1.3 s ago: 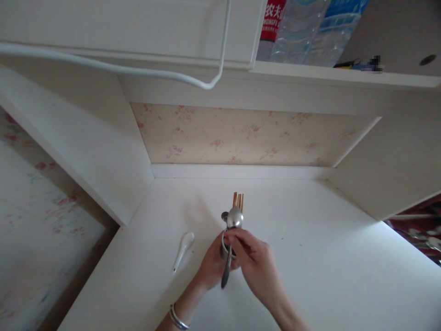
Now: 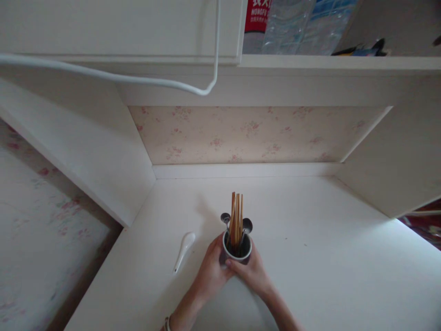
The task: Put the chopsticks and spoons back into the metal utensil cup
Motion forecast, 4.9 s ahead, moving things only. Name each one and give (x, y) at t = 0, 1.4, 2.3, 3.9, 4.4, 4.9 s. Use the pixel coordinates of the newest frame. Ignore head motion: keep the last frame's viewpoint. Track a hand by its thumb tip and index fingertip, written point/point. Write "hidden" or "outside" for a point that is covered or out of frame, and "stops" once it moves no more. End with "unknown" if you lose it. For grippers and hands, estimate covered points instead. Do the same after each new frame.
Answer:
metal utensil cup: (236, 250) (240, 249) (242, 250) hidden (295, 212) (295, 212)
white ceramic spoon: (185, 249) (231, 226) (241, 243) hidden (302, 206) (302, 206)
oval metal spoon: (245, 231) (245, 231) (245, 231) hidden (315, 201) (315, 201)
long round metal spoon: (226, 222) (226, 222) (226, 222) hidden (298, 189) (298, 189)
left hand: (238, 264)/(231, 235) (233, 223)/(233, 224) (227, 236)/(223, 241) (217, 241)/(208, 253) stops

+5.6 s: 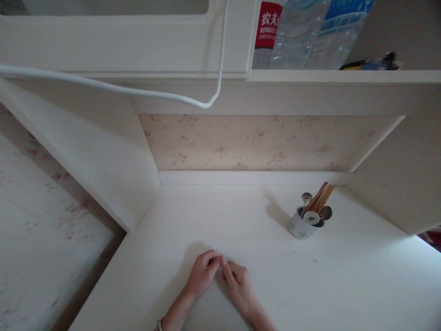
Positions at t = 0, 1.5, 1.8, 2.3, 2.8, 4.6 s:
metal utensil cup: (304, 225) (304, 225) (304, 225) (304, 225) (304, 225) (280, 231)
white ceramic spoon: (311, 218) (311, 218) (311, 218) (311, 218) (311, 218) (282, 218)
oval metal spoon: (325, 214) (325, 214) (325, 214) (325, 214) (325, 214) (289, 211)
long round metal spoon: (306, 200) (306, 200) (306, 200) (306, 200) (306, 200) (270, 202)
right hand: (222, 261)/(225, 282) (221, 262)/(225, 281) (222, 262)/(224, 282) (222, 261)/(225, 282) (222, 263)/(225, 282) (270, 232)/(279, 223)

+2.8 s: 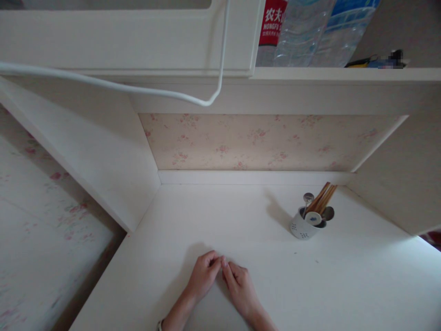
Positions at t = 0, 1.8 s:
metal utensil cup: (305, 226) (281, 231)
white ceramic spoon: (313, 219) (284, 219)
oval metal spoon: (327, 215) (291, 212)
long round metal spoon: (308, 200) (272, 202)
right hand: (222, 264)/(226, 283) (271, 232)/(280, 224)

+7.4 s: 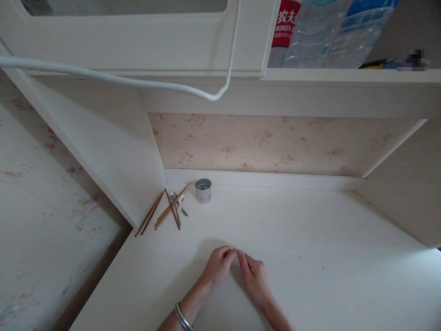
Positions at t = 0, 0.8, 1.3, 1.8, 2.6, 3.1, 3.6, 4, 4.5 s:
white ceramic spoon: (181, 202) (181, 202) (181, 202) (181, 202) hidden hidden (184, 222) (180, 220) (193, 260)
oval metal spoon: (183, 211) (183, 211) (183, 211) (183, 211) (183, 211) (183, 212) (183, 232) (181, 232) (194, 276)
long round metal spoon: (174, 200) (174, 200) (174, 200) (174, 200) hidden hidden (179, 207) (174, 206) (183, 239)
dark wooden chopstick: (173, 210) (173, 210) (173, 210) (173, 210) (177, 220) (178, 219) (175, 237) (177, 235) (195, 288)
light wooden chopstick: (173, 204) (173, 204) (173, 204) (173, 204) (179, 196) (182, 195) (186, 208) (183, 208) (194, 242)
light wooden chopstick: (169, 211) (169, 211) (169, 211) (169, 211) hidden hidden hidden hidden (194, 236)
brown wooden chopstick: (147, 215) (147, 215) (147, 215) (147, 215) hidden hidden (148, 221) (146, 224) (149, 273)
dark wooden chopstick: (152, 212) (152, 212) (152, 212) (152, 212) hidden hidden (153, 222) (151, 244) (149, 280)
left hand: (236, 249)/(230, 260) (234, 251)/(225, 262) (233, 250)/(224, 261) (232, 250)/(224, 261) (183, 201)/(178, 199) (185, 201)/(182, 195) (186, 215)/(186, 206) (182, 215)/(179, 206) (192, 251)/(190, 236)
right hand: (238, 253)/(237, 270) (237, 254)/(238, 271) (236, 256)/(238, 272) (234, 258)/(235, 274) (232, 257)/(234, 274) (232, 256)/(235, 272) (232, 259)/(235, 274) (232, 259)/(235, 275) (231, 253)/(233, 272)

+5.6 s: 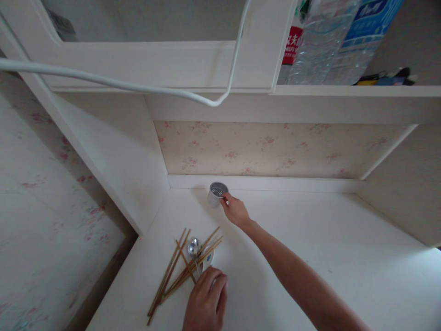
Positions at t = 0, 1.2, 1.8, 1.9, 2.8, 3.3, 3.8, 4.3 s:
metal utensil cup: (217, 195) (259, 242) stops
dark wooden chopstick: (186, 262) (186, 262) (199, 284) (199, 281) (199, 273) (214, 244) (253, 207) (256, 218)
left hand: (222, 286)/(229, 282) (237, 275)/(242, 279) (203, 259)/(201, 261) (203, 258)/(201, 261) (199, 252)/(205, 254) (213, 230)/(210, 232) (255, 197)/(242, 191) (260, 205)/(259, 208)
right hand: (222, 200)/(221, 197) (273, 261)/(275, 250) (278, 263)/(278, 257) (277, 264)/(277, 257) (274, 263)/(273, 260) stops

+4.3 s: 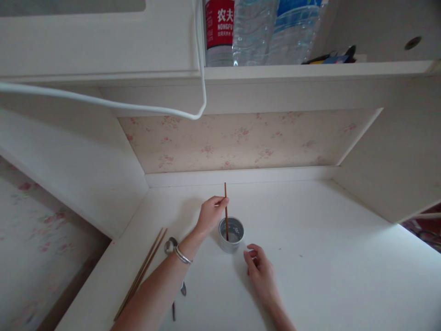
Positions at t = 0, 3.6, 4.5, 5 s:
dark wooden chopstick: (226, 212) (217, 216) stops
light wooden chopstick: (151, 252) (151, 252) (109, 277) (124, 246)
right hand: (246, 252)/(246, 249) (186, 249)/(183, 247) (185, 248)/(184, 248) (197, 225)/(194, 221)

